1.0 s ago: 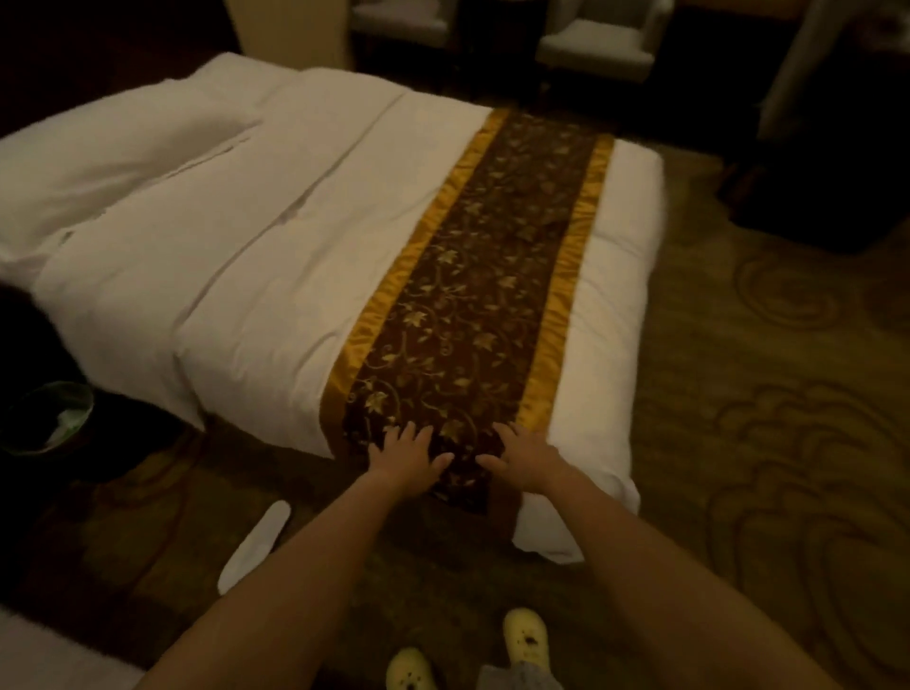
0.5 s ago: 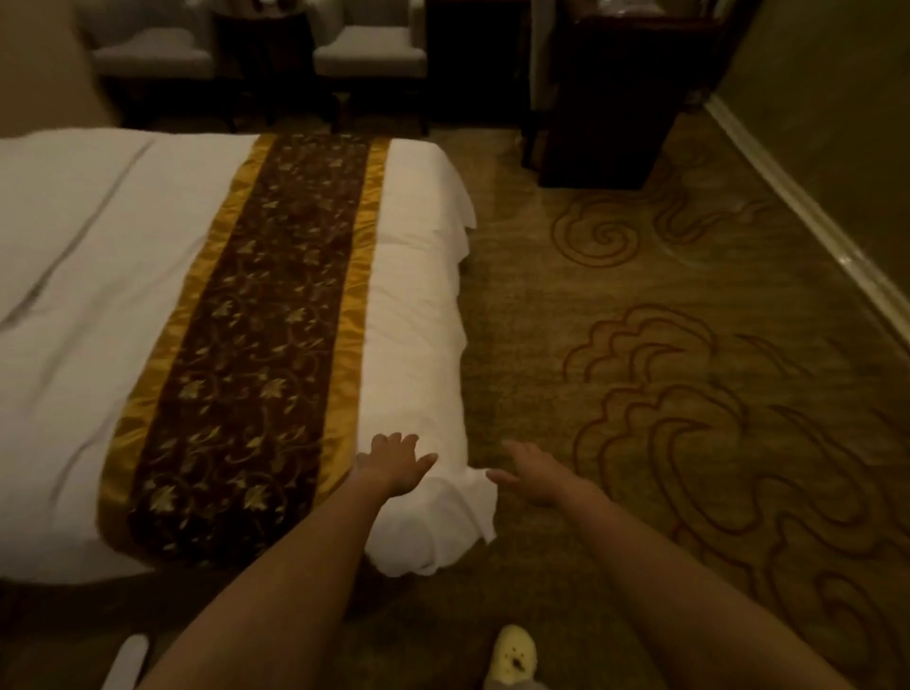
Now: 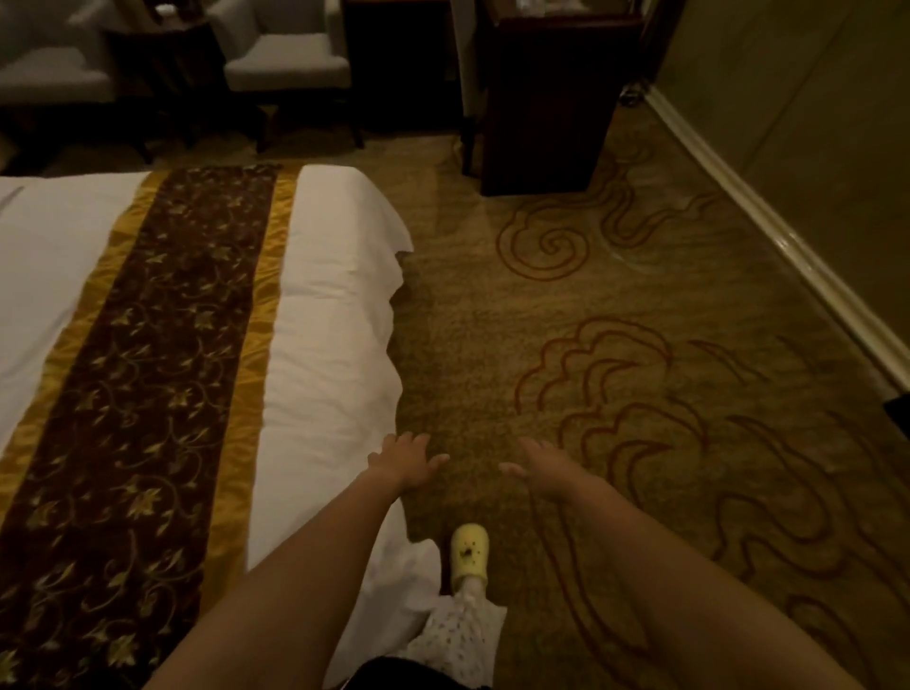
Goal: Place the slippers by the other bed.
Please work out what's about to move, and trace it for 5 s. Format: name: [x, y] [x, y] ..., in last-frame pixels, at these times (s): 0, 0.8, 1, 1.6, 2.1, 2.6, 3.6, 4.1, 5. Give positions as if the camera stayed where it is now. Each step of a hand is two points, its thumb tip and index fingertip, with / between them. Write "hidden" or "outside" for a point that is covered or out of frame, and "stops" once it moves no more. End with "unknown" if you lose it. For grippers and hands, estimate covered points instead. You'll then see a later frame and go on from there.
left hand: [446, 453]/[425, 434] [473, 210]/[455, 214] [471, 174]/[453, 179] [432, 107]/[416, 116] [395, 74]/[383, 85] [349, 59]/[337, 73] [218, 61]/[214, 79] [185, 82]/[191, 103] [191, 140]/[194, 154]
right hand: [500, 464]/[522, 438] [513, 217]/[523, 215] [509, 180]/[516, 179] [466, 105]/[471, 107] [422, 57]/[423, 61] [365, 41]/[362, 46] [217, 43]/[208, 52] [164, 65]/[160, 79] [169, 141]/[167, 156]

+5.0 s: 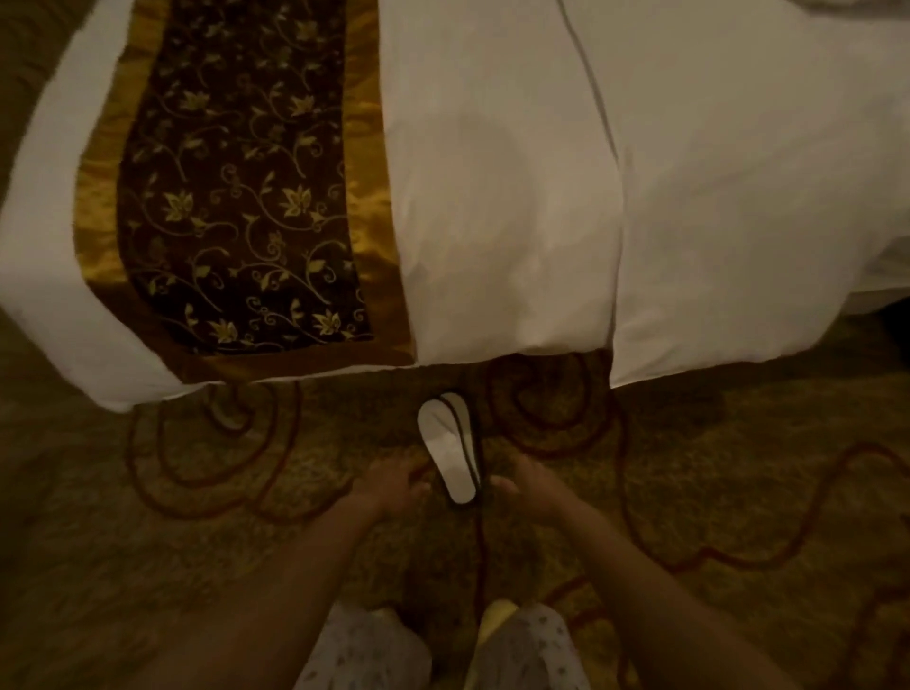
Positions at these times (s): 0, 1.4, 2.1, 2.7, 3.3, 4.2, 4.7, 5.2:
white hotel slipper: [446, 451] [429, 445] [412, 444] [389, 468] [405, 455] stops
white hotel slipper: [464, 435] [477, 421] [465, 444] [465, 444] [465, 444] [470, 461] [462, 448] [463, 448]
left hand: [429, 483]/[428, 459] [421, 454]/[406, 447] [413, 460]/[409, 456] [370, 459]/[373, 441] [396, 463]/[385, 452] [461, 441]/[468, 427] [451, 450]/[442, 437] [463, 458]/[440, 438]
right hand: [489, 476]/[506, 460] [486, 432]/[490, 428] [412, 471]/[437, 434] [423, 458]/[397, 430] [412, 463]/[419, 442] [477, 471]/[470, 431] [469, 443]/[485, 425] [471, 448]/[482, 430]

